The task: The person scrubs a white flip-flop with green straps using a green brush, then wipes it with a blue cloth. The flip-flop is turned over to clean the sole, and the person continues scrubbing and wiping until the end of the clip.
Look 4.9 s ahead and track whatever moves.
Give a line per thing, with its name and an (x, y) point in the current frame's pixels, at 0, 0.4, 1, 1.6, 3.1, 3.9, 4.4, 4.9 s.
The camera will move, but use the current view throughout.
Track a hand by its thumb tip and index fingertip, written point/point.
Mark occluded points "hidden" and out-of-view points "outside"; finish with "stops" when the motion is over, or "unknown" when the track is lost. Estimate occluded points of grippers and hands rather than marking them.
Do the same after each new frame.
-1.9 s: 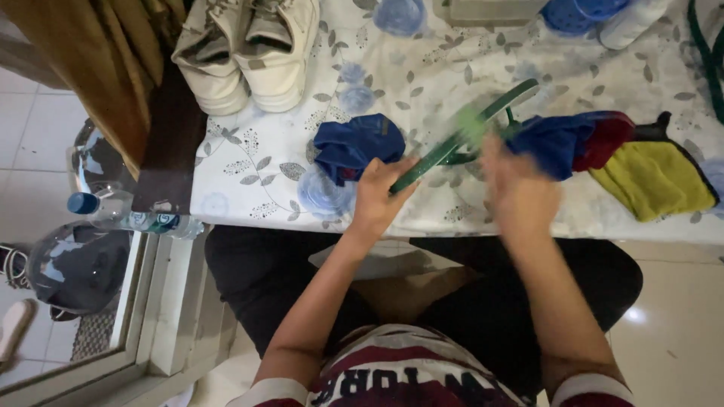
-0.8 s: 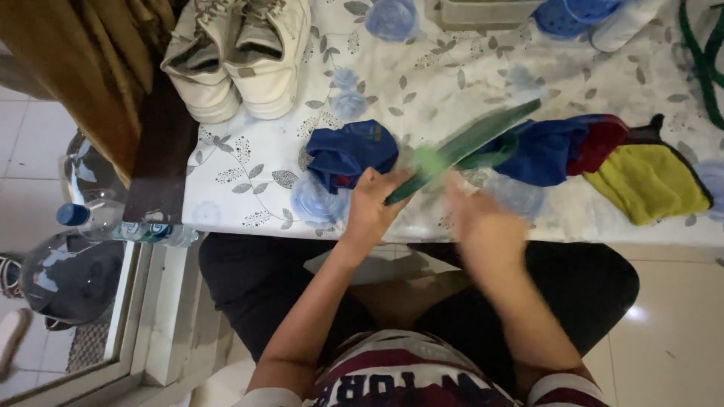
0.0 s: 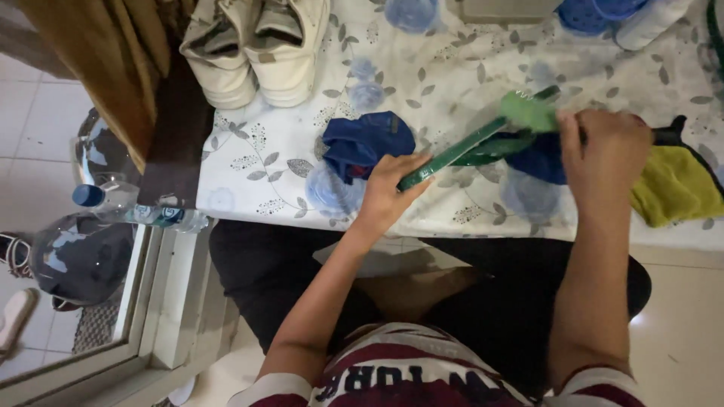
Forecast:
green brush: (532, 113) (457, 150) (541, 99) (448, 168) (505, 119) (578, 88) (533, 101) (435, 167)
left hand: (430, 181)/(429, 155) (424, 178)/(420, 159) (428, 179)/(428, 157) (428, 186)/(421, 168) (430, 179)/(425, 156) (429, 180)/(429, 156) (430, 180)/(426, 161) (429, 181)/(423, 162)
right hand: (569, 107)/(576, 137) (499, 159)/(506, 180) (556, 144)/(555, 159) (498, 170)/(504, 191) (530, 150)/(530, 175) (597, 118)/(594, 138) (550, 133)/(544, 161) (481, 173)/(484, 200)

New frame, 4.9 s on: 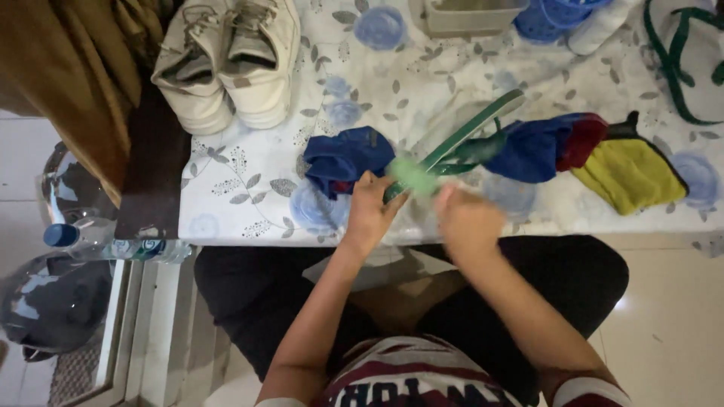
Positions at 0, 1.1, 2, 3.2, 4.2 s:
green brush: (415, 177) (511, 114) (491, 107) (490, 113) (493, 113)
blue cloth: (347, 158) (347, 158) (323, 138) (369, 150) (392, 180)
left hand: (410, 192)/(403, 174) (413, 188)/(408, 165) (312, 124)/(314, 145) (351, 164)/(358, 122) (363, 189)/(377, 169)
right hand: (459, 180)/(465, 206) (531, 135)/(528, 161) (522, 122)/(516, 152) (517, 125)/(518, 152) (514, 126)/(518, 156)

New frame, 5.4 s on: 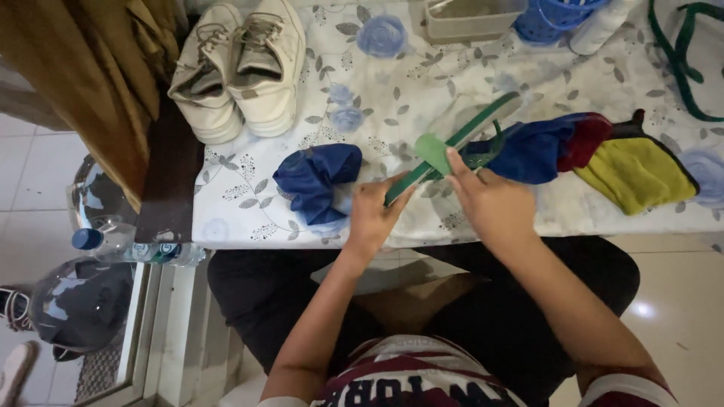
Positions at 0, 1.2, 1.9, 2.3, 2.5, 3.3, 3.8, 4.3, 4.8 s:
white flip-flop with green straps: (455, 142) (451, 141) (438, 135) (436, 135) (437, 135) (461, 118) (440, 131) (436, 124) (441, 117)
green brush: (437, 156) (527, 2) outside outside outside (485, 98) (470, 109) (460, 94) (416, 132)
left hand: (415, 187)/(410, 177) (411, 186)/(405, 173) (395, 176)/(383, 145) (394, 172)/(386, 150) (396, 169)/(385, 142) (455, 146)/(426, 110) (396, 165)/(385, 157) (394, 159)/(384, 154) (395, 156)/(378, 153)
right hand: (459, 173)/(468, 167) (533, 27)/(532, 19) outside/(503, 4) (515, 6)/(515, 1) (517, 13)/(516, 7) (501, 130)/(502, 108) (471, 145)/(473, 155) (458, 142)/(458, 145) (437, 161)/(432, 151)

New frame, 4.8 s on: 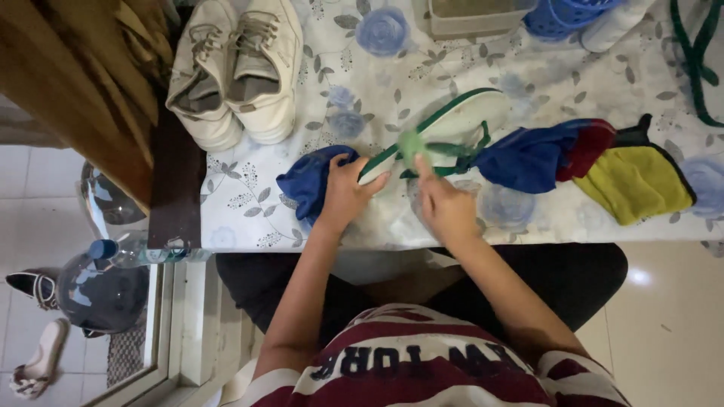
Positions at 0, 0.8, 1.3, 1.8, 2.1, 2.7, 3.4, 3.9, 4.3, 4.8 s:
white flip-flop with green straps: (439, 133) (449, 160) (444, 156) (440, 155) (437, 156) (450, 162) (450, 165) (452, 159) (459, 159) (460, 156)
green brush: (413, 150) (499, 124) (475, 137) (431, 167) (470, 129) (395, 193) (517, 118) (484, 129) (543, 112) (543, 108)
left hand: (392, 175)/(376, 169) (399, 191)/(394, 185) (400, 191)/(392, 185) (394, 198)/(387, 186) (395, 200)/(387, 192) (395, 208)/(389, 201) (402, 203)/(395, 197) (405, 204)/(395, 194) (409, 202)/(394, 197) (411, 198)/(402, 190)
right hand: (433, 180)/(428, 169) (498, 166)/(499, 148) (467, 195)/(469, 181) (441, 215)/(438, 188) (465, 179)/(466, 171) (435, 214)/(426, 194) (504, 167)/(502, 162) (467, 196)/(473, 182) (532, 148)/(533, 134) (549, 140)/(549, 117)

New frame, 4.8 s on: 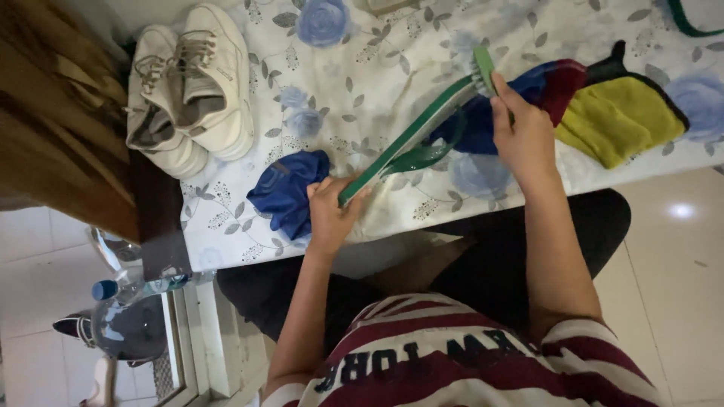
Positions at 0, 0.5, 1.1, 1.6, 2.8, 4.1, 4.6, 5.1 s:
white flip-flop with green straps: (412, 138) (410, 139) (420, 141) (431, 135) (407, 147) (409, 145) (396, 150) (399, 153)
green brush: (484, 71) (474, 81) (473, 94) (506, 85) (475, 97) (485, 87) (465, 99) (464, 102)
left hand: (370, 191)/(361, 185) (416, 160)/(397, 139) (440, 134)/(431, 126) (446, 128)/(440, 123) (437, 129)/(426, 118) (444, 126)/(428, 125) (441, 120)/(425, 122) (437, 123)/(422, 131)
right hand: (497, 104)/(493, 79) (478, 109)/(479, 95) (483, 118)/(485, 119) (513, 106)/(507, 99) (476, 125)/(474, 120) (484, 113)/(483, 111) (474, 121)/(473, 114) (467, 129)/(468, 124)

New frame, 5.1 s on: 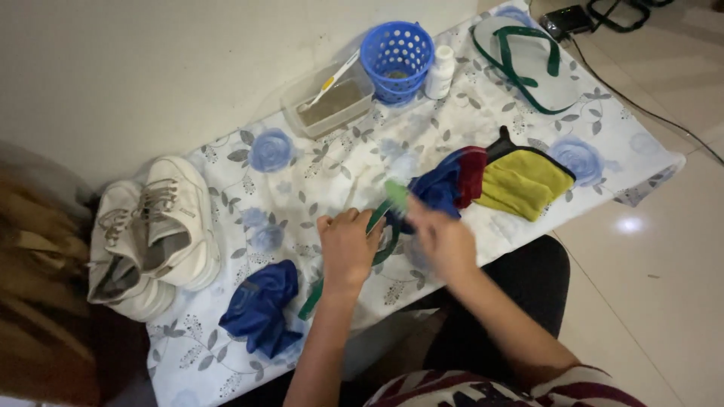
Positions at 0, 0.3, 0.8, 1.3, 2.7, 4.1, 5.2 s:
white flip-flop with green straps: (355, 251) (350, 255) (357, 245) (358, 243) (355, 243) (355, 254) (361, 217)
green brush: (398, 198) (395, 199) (407, 187) (381, 212) (400, 189) (404, 204) (434, 209)
left hand: (381, 220)/(370, 228) (382, 222)/(370, 223) (382, 221)/(370, 218) (380, 225)/(368, 225) (379, 224)/(368, 224) (379, 227)/(372, 223) (359, 226)/(357, 211)
right hand: (406, 219)/(407, 214) (402, 222)/(406, 217) (416, 214)/(418, 204) (399, 233)/(399, 216) (405, 215)/(410, 213) (416, 227)/(413, 214) (443, 218)/(440, 200)

